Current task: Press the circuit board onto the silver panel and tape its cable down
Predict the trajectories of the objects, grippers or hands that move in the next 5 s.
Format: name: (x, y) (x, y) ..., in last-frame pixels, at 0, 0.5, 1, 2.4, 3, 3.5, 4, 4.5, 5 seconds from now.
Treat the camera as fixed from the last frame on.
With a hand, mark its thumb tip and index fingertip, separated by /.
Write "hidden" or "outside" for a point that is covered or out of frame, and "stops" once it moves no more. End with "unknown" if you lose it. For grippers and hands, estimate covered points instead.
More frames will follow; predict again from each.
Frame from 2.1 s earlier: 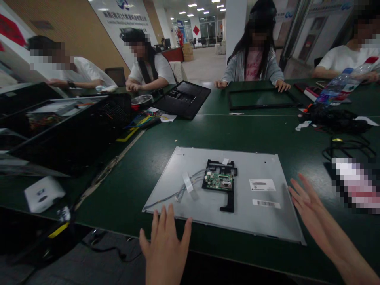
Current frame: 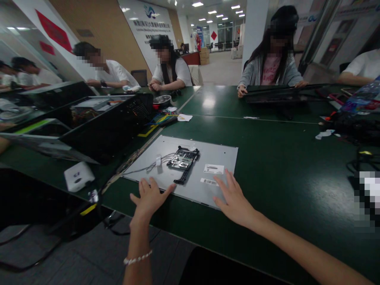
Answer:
silver metal panel: (185, 169) (185, 167) (185, 167) (185, 167) (185, 167) (189, 171) (192, 175) (192, 175) (201, 183)
circuit board in black bracket with cable: (183, 161) (183, 159) (180, 147) (184, 146) (186, 144) (181, 159) stops
short white tape strip: (192, 150) (192, 150) (192, 150) (192, 150) (189, 135) (189, 138) stops
left hand: (171, 183)/(150, 179) (188, 175)/(181, 174) (187, 158)/(182, 158) (186, 134)/(182, 136) (189, 134)/(186, 134) (158, 142)/(158, 142) (152, 147)/(154, 147) (155, 149)/(155, 150) (156, 153)/(160, 153)
right hand: (216, 199)/(215, 178) (210, 207)/(209, 187) (210, 207)/(209, 187) (209, 205)/(208, 186) (208, 205)/(208, 186) (212, 213)/(211, 192) (228, 204)/(228, 182) (254, 178)/(254, 168) (280, 184)/(270, 173)

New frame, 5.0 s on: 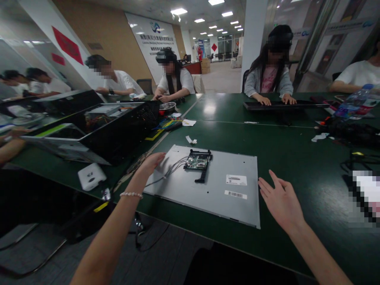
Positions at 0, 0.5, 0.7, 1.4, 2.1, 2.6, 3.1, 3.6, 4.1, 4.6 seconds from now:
silver metal panel: (206, 180) (226, 187) (236, 190) (264, 198) (276, 200) (276, 198) stops
circuit board in black bracket with cable: (197, 162) (197, 162) (197, 162) (197, 162) (197, 162) (197, 162) (197, 162) (272, 190) (279, 200) (275, 195)
left hand: (165, 154)/(167, 155) (178, 160)/(182, 159) (184, 163)/(187, 161) (204, 170)/(207, 168) (218, 179)/(219, 173) (221, 185)/(219, 174) (229, 191)/(228, 178) (226, 186)/(226, 177) (226, 188)/(226, 179) (224, 190)/(224, 178)
right hand: (278, 179)/(269, 171) (304, 186)/(296, 176) (320, 188)/(308, 178) (355, 202)/(349, 191) unknown

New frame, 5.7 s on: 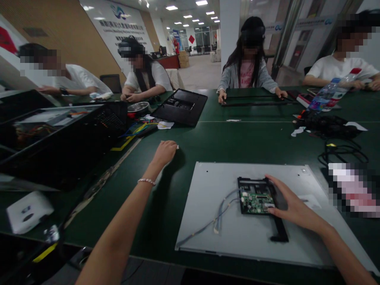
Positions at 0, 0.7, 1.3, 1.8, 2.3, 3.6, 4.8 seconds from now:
long white tape strip: (167, 146) (167, 146) (167, 146) (167, 146) (167, 148) (222, 202) (224, 202)
short white tape strip: (178, 147) hidden hidden (259, 179) stops
left hand: (175, 149)/(178, 150) (253, 175)/(254, 177) (261, 185)/(259, 185) (195, 150)/(197, 144) (169, 149)/(170, 147) (234, 225)/(235, 216) (225, 212)/(226, 201)
right hand: (270, 207)/(269, 178) (270, 207)/(270, 177) (270, 207)/(271, 176) (277, 197)/(278, 173) (276, 196)/(276, 174) (247, 228)/(234, 214) (240, 238)/(229, 224)

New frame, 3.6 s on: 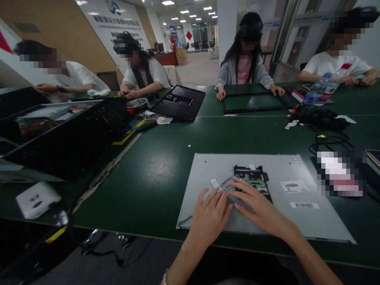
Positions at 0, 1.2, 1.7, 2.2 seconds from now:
left hand: (227, 205)/(228, 197) (219, 196)/(221, 187) (202, 191)/(198, 179) (183, 187)/(183, 178)
right hand: (238, 207)/(227, 196) (232, 216)/(222, 205) (308, 186)/(304, 174) (330, 192)/(322, 181)

